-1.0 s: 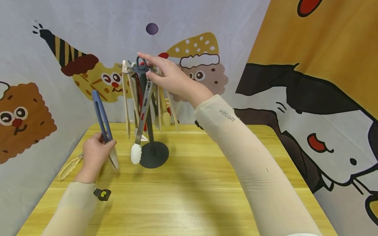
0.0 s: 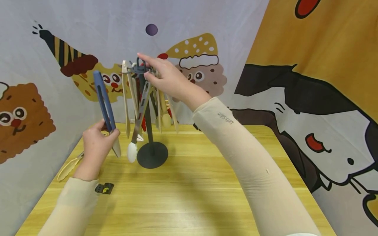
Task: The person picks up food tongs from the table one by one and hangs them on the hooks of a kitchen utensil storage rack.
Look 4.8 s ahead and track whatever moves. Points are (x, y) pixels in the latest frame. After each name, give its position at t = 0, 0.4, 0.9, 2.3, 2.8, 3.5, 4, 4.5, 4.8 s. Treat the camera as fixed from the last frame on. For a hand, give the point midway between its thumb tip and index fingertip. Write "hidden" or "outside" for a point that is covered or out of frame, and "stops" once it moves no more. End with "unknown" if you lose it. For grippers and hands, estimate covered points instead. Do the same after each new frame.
blue tongs with white tips: (107, 113) (111, 108) (115, 107) (117, 107) (119, 105) (121, 107) stops
left hand: (115, 128) (117, 125) (120, 124) (118, 125) (118, 124) (121, 119) (125, 116) stops

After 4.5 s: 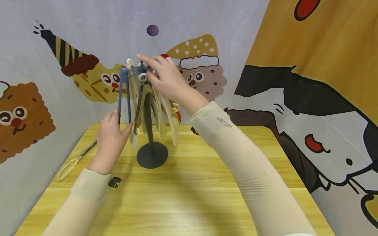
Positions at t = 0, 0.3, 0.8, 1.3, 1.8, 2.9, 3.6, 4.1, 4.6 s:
yellow and steel tongs: (81, 155) (81, 155) (81, 155) (81, 155) (81, 155) (89, 155) (89, 155) (93, 156) (95, 145)
left hand: (125, 114) (125, 114) (121, 114) (97, 127) (96, 146) (89, 161) (90, 161) (94, 166) (93, 159)

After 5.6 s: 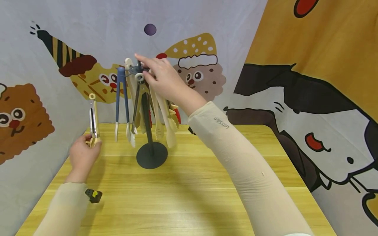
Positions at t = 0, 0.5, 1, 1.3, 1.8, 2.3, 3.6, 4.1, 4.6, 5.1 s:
yellow and steel tongs: (94, 123) (96, 115) (97, 105) (103, 102) (112, 103) (115, 105) (126, 106) (129, 107) stops
left hand: (95, 139) (99, 133) (103, 125) (108, 124) (114, 124) (117, 125) (125, 125) (128, 123) stops

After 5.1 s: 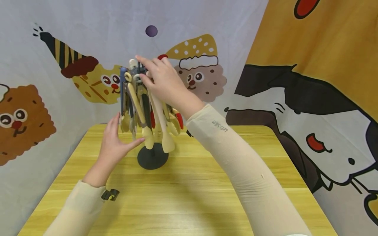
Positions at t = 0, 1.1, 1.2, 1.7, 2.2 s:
right hand: (137, 64) (134, 65) (134, 66) (145, 68) unknown

